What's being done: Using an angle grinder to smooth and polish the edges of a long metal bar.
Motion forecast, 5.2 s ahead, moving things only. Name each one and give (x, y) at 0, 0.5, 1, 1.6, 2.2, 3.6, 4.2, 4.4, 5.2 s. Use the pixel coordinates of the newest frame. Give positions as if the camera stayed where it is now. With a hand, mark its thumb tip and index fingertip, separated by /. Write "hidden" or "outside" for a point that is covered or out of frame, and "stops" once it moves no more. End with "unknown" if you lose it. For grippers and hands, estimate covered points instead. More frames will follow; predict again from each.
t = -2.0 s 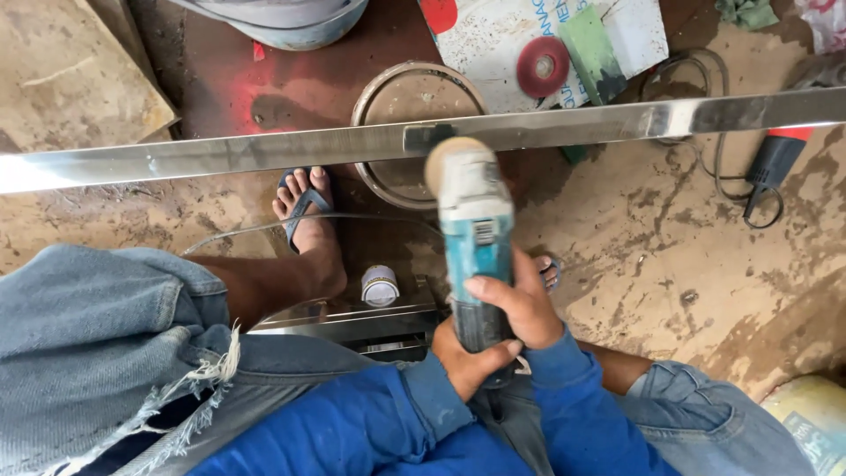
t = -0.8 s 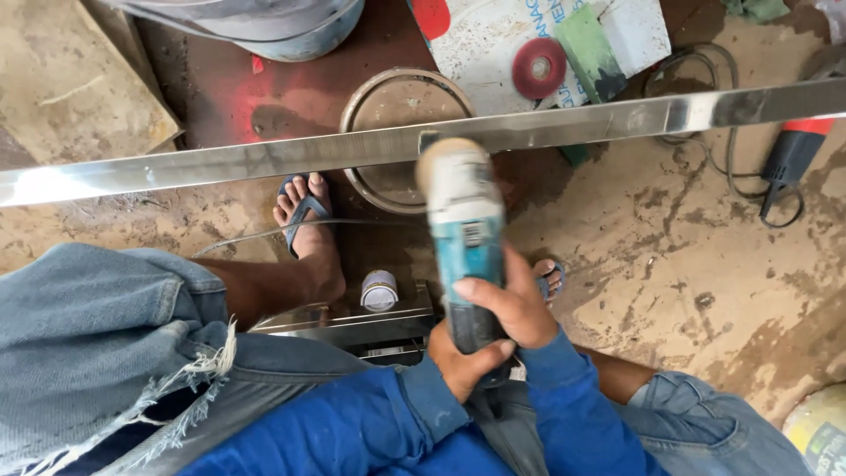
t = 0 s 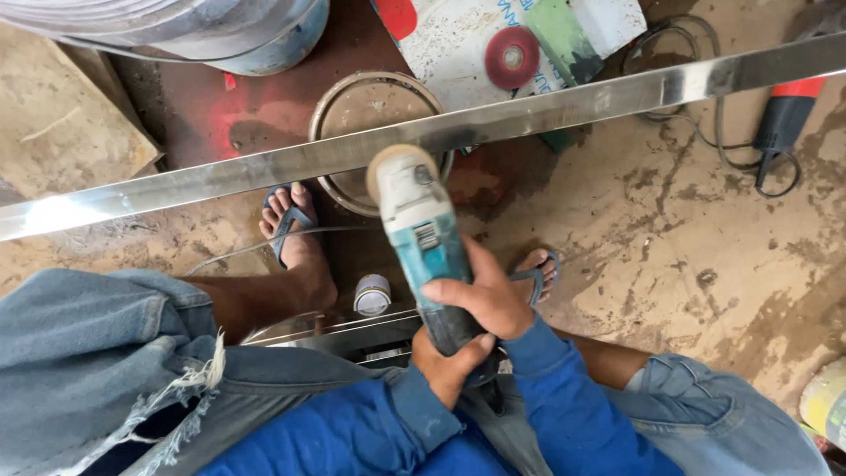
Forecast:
teal angle grinder with polishing disc: (428, 251) (551, 232) (462, 242) (453, 244) (549, 229) (510, 229) (530, 225) (463, 234) (444, 239)
left hand: (485, 338)/(473, 313) (570, 321)/(542, 295) (502, 345)/(485, 325) (494, 343)/(477, 321) (556, 325)/(527, 297) (547, 321)/(522, 303) (546, 315)/(528, 289) (516, 312)/(495, 291) (504, 308)/(482, 296)
right hand: (426, 286)/(420, 249) (541, 249)/(529, 225) (443, 278)/(456, 238) (440, 280)/(448, 247) (518, 224)/(534, 206) (477, 241)/(498, 222) (509, 222)/(521, 209) (425, 240)/(446, 211) (427, 262)/(434, 226)

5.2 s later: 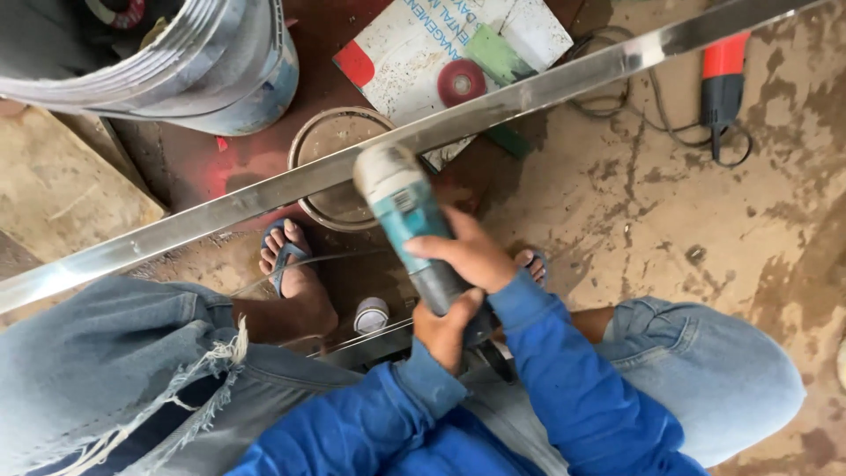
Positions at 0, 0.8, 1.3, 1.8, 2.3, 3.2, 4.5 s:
teal angle grinder with polishing disc: (416, 235) (405, 241) (448, 220) (421, 220) (466, 202) (494, 205) (424, 240)
left hand: (483, 292)/(466, 289) (474, 286)/(454, 282) (497, 286)/(484, 276) (481, 284)/(466, 276) (520, 271)/(499, 266) (528, 284)/(512, 267) (479, 316)/(463, 301)
right hand: (398, 251)/(405, 223) (385, 249)/(389, 225) (409, 235)/(428, 212) (376, 237)/(394, 218) (430, 208)/(443, 203) (473, 206)/(480, 199) (398, 267)/(411, 231)

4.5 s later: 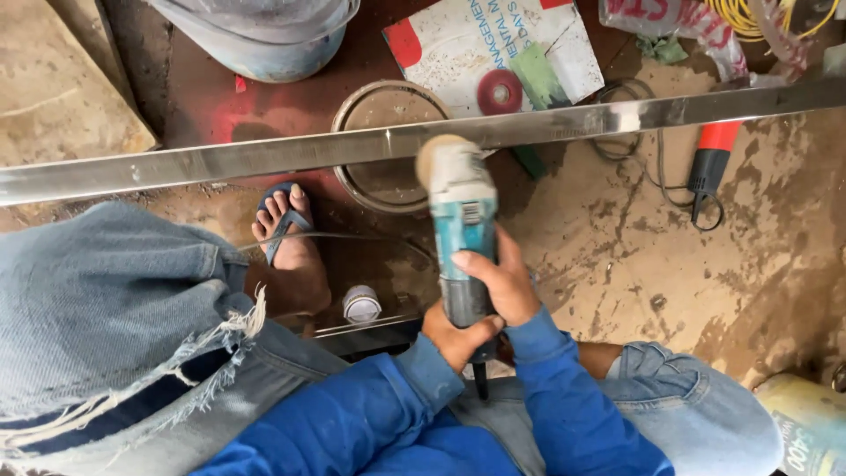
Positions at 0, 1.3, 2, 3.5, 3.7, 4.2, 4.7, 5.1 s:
teal angle grinder with polishing disc: (464, 235) (479, 228) (547, 191) (555, 164) (578, 175) (602, 192) (640, 185) (507, 227)
left hand: (500, 322)/(479, 304) (507, 319)/(477, 295) (557, 234)/(530, 219) (525, 257)/(523, 182) (539, 262)/(542, 177) (560, 274)/(572, 211) (669, 289)/(633, 214) (564, 314)/(528, 283)
right hand: (445, 256)/(458, 224) (470, 240)/(479, 215) (537, 175)/(538, 182) (523, 184)/(565, 143) (542, 194)/(602, 146) (572, 204)/(636, 170) (624, 173)/(664, 101) (480, 236)/(496, 211)

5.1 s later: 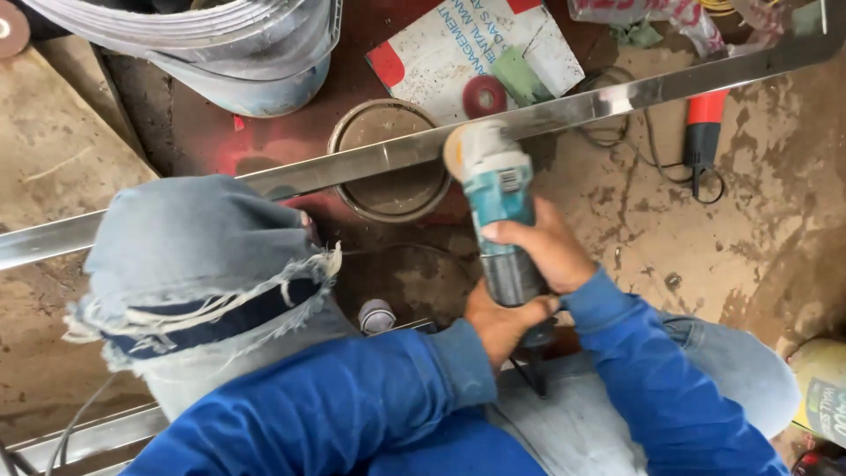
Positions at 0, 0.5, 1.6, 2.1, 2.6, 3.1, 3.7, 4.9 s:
teal angle grinder with polishing disc: (501, 222) (507, 208) (492, 217) (509, 208) (513, 209) (477, 212) (544, 194) (475, 207)
left hand: (567, 300)/(530, 275) (548, 293)/(522, 270) (517, 298)/(506, 286) (538, 290)/(519, 271) (538, 291)/(528, 276) (516, 292)/(506, 278) (573, 265)/(553, 259) (523, 279)/(513, 266)
right hand: (475, 234)/(488, 208) (476, 210)/(488, 198) (478, 228)/(479, 203) (477, 217)/(486, 210) (499, 218)/(490, 215) (462, 226)/(459, 218) (509, 191)/(519, 191) (463, 224)/(460, 207)

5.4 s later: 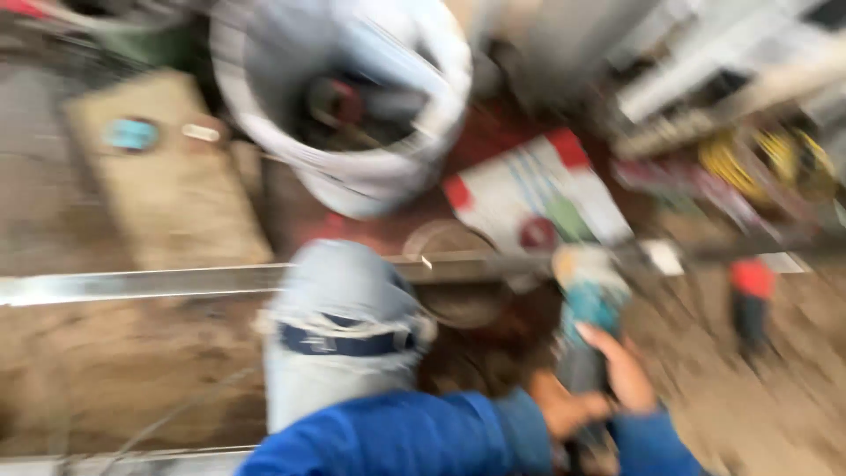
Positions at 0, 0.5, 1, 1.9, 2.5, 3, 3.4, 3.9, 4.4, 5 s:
teal angle grinder with polishing disc: (588, 328) (562, 319) (554, 322) (550, 326) (535, 326) (544, 318) (567, 319) (571, 316) (570, 316) (587, 312)
left hand: (611, 401)/(596, 384) (590, 390)/(575, 376) (587, 386)/(571, 370) (594, 398)/(561, 377) (590, 400)/(560, 387) (609, 400)/(581, 393) (609, 393)/(584, 385) (614, 401)/(583, 387) (611, 400)/(582, 383) (619, 396)/(588, 374)
right hand: (579, 326)/(575, 326) (552, 320)/(544, 324) (545, 318)/(537, 319) (527, 332)/(532, 320) (516, 333)/(523, 316) (527, 329)/(533, 317) (537, 324)/(549, 315) (556, 322)/(562, 309) (559, 320)/(566, 307) (569, 315)/(573, 307)

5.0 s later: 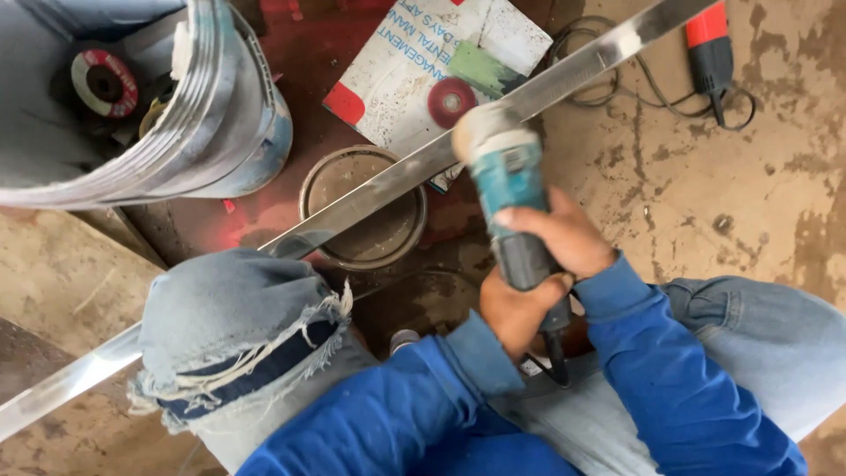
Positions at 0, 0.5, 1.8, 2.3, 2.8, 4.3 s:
teal angle grinder with polishing disc: (512, 201) (481, 224) (508, 217) (522, 215) (528, 215) (519, 212)
left hand: (573, 277)/(542, 260) (553, 291)/(524, 277) (571, 289)/(547, 280) (575, 290)/(550, 277) (573, 294)/(547, 282) (573, 286)/(558, 268)
right hand: (486, 221)/(494, 204) (459, 249)/(465, 224) (477, 248)/(485, 230) (489, 238)/(501, 224) (495, 233)/(509, 221) (507, 230)/(507, 209)

